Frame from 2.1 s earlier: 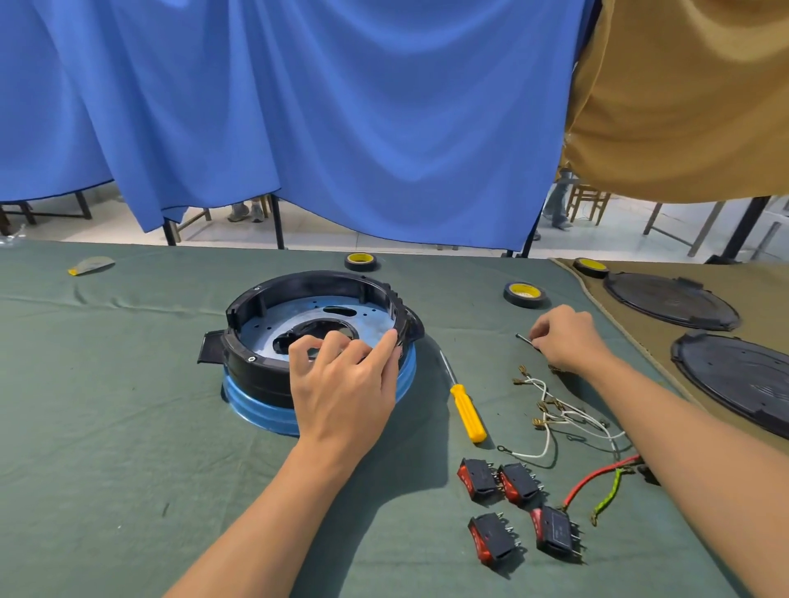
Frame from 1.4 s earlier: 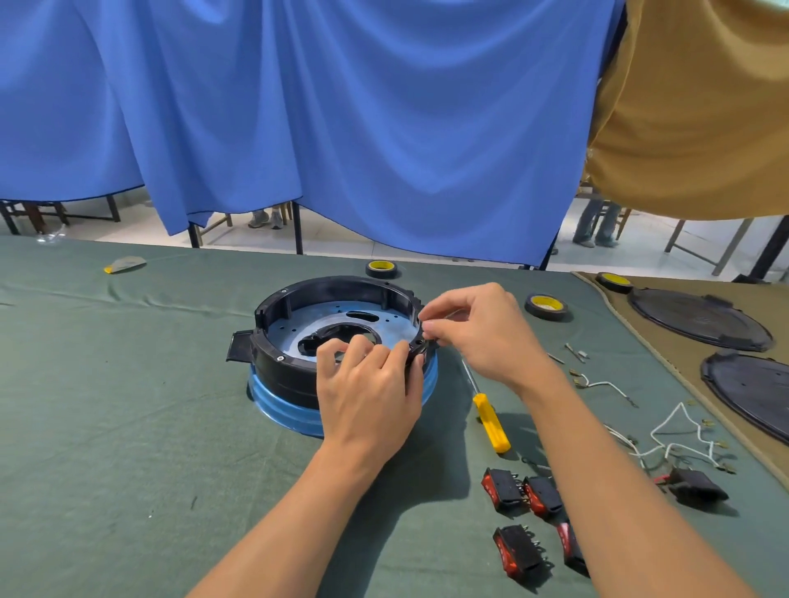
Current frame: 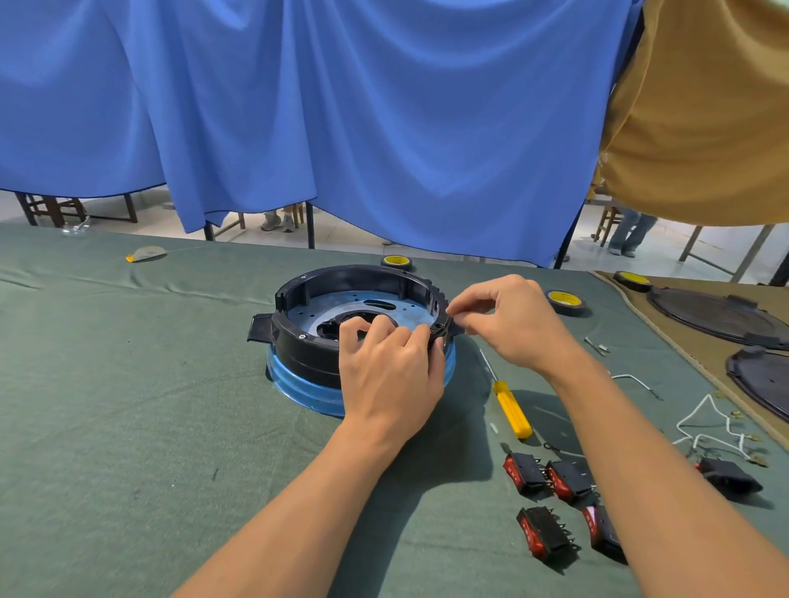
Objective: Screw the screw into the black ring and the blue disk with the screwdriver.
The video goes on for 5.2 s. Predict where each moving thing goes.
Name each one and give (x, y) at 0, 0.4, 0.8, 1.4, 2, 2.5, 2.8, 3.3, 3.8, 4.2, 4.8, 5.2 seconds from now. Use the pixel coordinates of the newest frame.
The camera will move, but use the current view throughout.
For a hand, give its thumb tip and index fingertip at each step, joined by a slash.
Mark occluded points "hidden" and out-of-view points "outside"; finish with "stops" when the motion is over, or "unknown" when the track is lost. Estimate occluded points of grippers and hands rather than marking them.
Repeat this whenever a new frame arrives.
short metal screw: (493, 428) hidden hidden hidden (437, 323) hidden hidden hidden hidden hidden hidden hidden
left hand: (431, 334)/(413, 352) (430, 331)/(413, 353) (431, 333)/(414, 351) (431, 333)/(413, 352) (430, 331)/(414, 350) (431, 332)/(415, 351) (432, 331)/(419, 331) (422, 352)/(422, 343) (428, 338)/(421, 306) (454, 366)/(432, 312) (432, 383)/(432, 312) (429, 387)/(433, 316)
right hand: (459, 316)/(445, 314) (510, 425)/(500, 424) (515, 447)/(507, 451) (489, 408)/(474, 415) (443, 316)/(436, 316) (462, 312)/(437, 318) (459, 332)/(432, 326) (450, 319)/(443, 326) (458, 315)/(446, 329) (463, 308)/(453, 326) (495, 317)/(496, 327) (555, 351)/(546, 345)

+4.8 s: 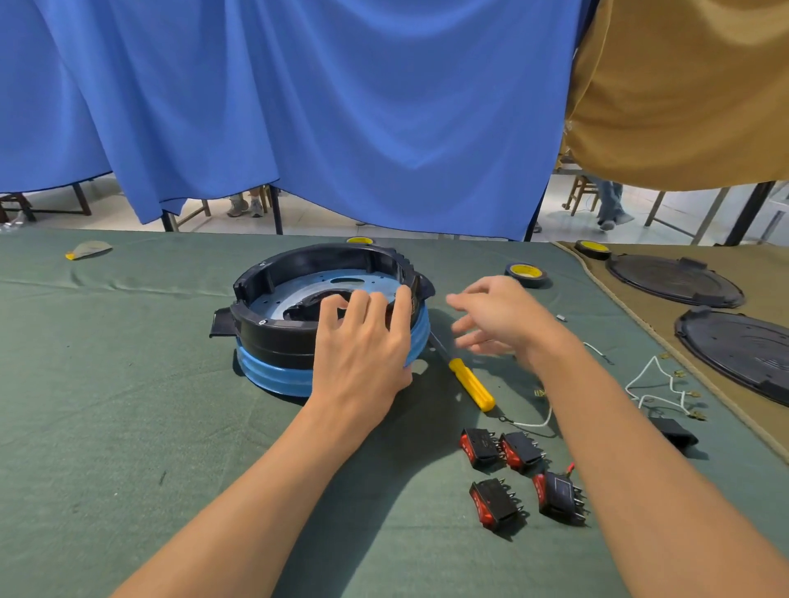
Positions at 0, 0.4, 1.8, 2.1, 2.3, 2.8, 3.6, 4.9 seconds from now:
black ring and blue disk assembly: (327, 317) (328, 320) (326, 307) (338, 339) (343, 349) (354, 358) stops
long metal screw: hidden hidden (390, 228) (353, 248) (317, 271) (273, 291) (252, 309) (256, 319)
left hand: (391, 365)/(386, 294) (388, 370)/(388, 298) (248, 201)/(253, 237) (231, 253)/(245, 300) (235, 283)/(260, 334) (219, 301)/(274, 355) (232, 306)/(275, 356) (227, 306)/(274, 356)
right hand: (450, 295)/(453, 305) (515, 324)/(507, 319) (408, 199)/(393, 184) (368, 218)/(353, 218) (329, 238)/(321, 245) (284, 266)/(276, 270) (264, 283)/(250, 287) (266, 307)/(254, 309)

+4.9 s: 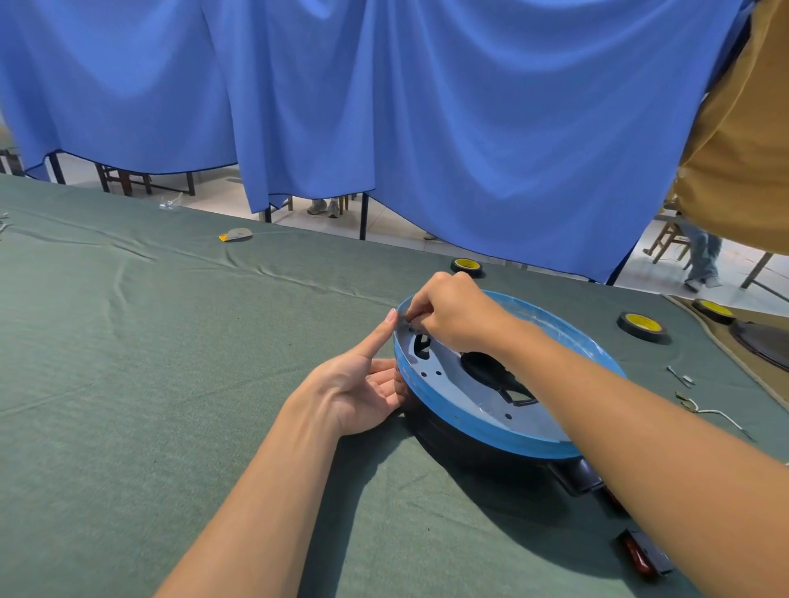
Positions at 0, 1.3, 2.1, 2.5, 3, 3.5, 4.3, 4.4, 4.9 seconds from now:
black ring and blue disk assembly: (503, 382) (502, 382) (472, 358) (504, 377) (516, 386) (522, 394) stops
yellow-handled screwdriver: hidden hidden (588, 406) (616, 316) (520, 297) (513, 296) (477, 299) stops
long metal screw: (409, 327) (421, 366) stops
left hand: (404, 314)/(418, 363) (411, 319)/(415, 364) (389, 320)/(390, 360) (419, 339)/(416, 371) (411, 340)/(418, 380) (412, 324)/(411, 341) (419, 324)/(438, 320) stops
right hand: (416, 317)/(403, 317) (427, 292)/(461, 319) (586, 416)/(604, 409) (617, 309)/(617, 336) (512, 287)/(506, 303) (497, 281)/(513, 276) (464, 272)/(475, 245) (459, 275)/(470, 247) (458, 274)/(468, 246)

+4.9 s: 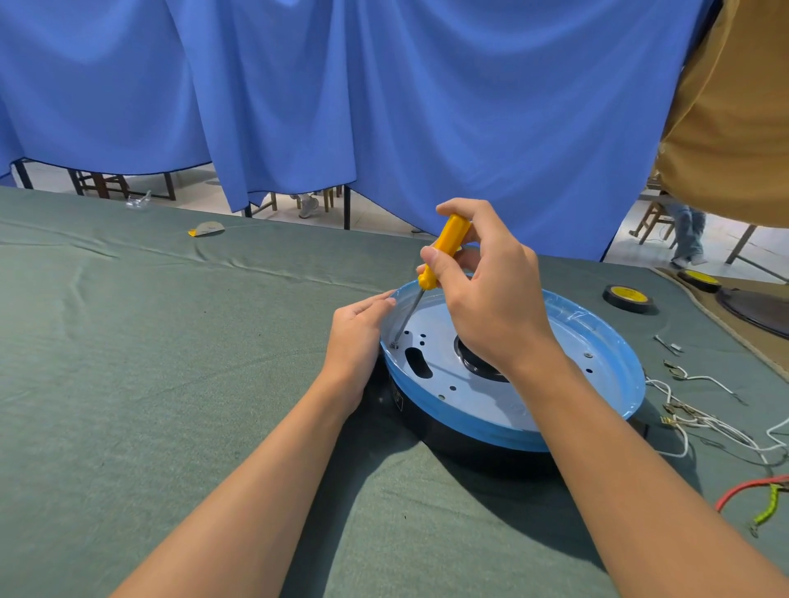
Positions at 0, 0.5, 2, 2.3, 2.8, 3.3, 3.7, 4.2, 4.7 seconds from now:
yellow-handled screwdriver: (436, 265) (425, 266) (414, 275) (415, 284) (402, 280) (400, 282) (398, 280) (405, 280) (403, 276)
left hand: (392, 304)/(414, 298) (393, 303)/(411, 295) (408, 309)/(413, 318) (409, 314)/(409, 310) (407, 308)/(411, 311) stops
right hand: (425, 242)/(433, 211) (418, 253)/(406, 216) (402, 242)/(398, 233) (384, 247)/(413, 237) (371, 247)/(402, 239) (378, 251)/(401, 244) (388, 237)/(413, 229) (384, 241)/(414, 241) (380, 249)/(407, 245)

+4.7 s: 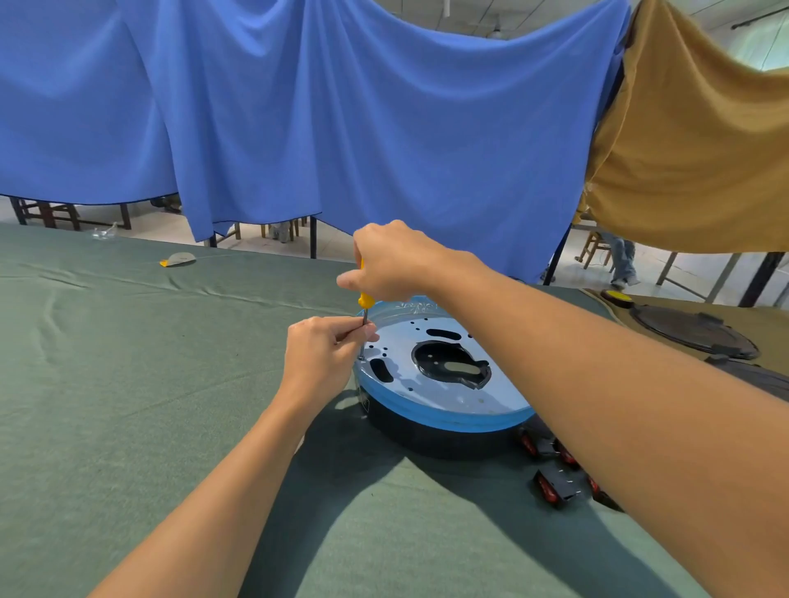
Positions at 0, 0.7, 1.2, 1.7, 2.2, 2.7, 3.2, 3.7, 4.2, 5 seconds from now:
right hand: (346, 275)/(369, 272) (349, 262)/(367, 256) (349, 267)/(376, 261) (356, 271)/(355, 261) (350, 276)/(353, 269) (352, 272)/(346, 268) (350, 273)/(350, 269) (355, 268)/(351, 267) (348, 269)/(354, 264) (348, 279)/(363, 272)

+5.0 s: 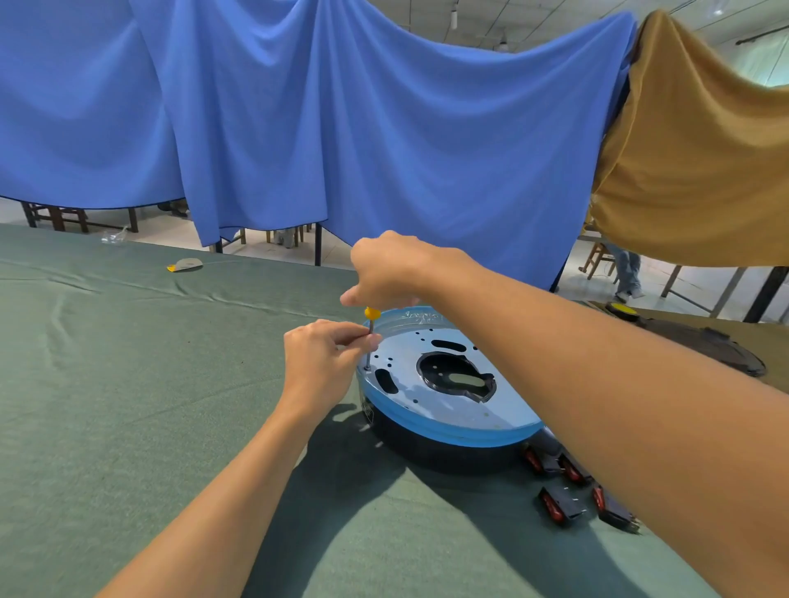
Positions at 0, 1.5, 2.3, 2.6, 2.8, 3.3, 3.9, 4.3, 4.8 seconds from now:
right hand: (356, 290)/(371, 283) (353, 285)/(380, 281) (366, 284)/(356, 275) (354, 277)/(380, 272) (358, 285)/(356, 276) (370, 282)/(368, 275) (363, 273)/(389, 271) (370, 279)/(385, 274) (361, 293)/(352, 304)

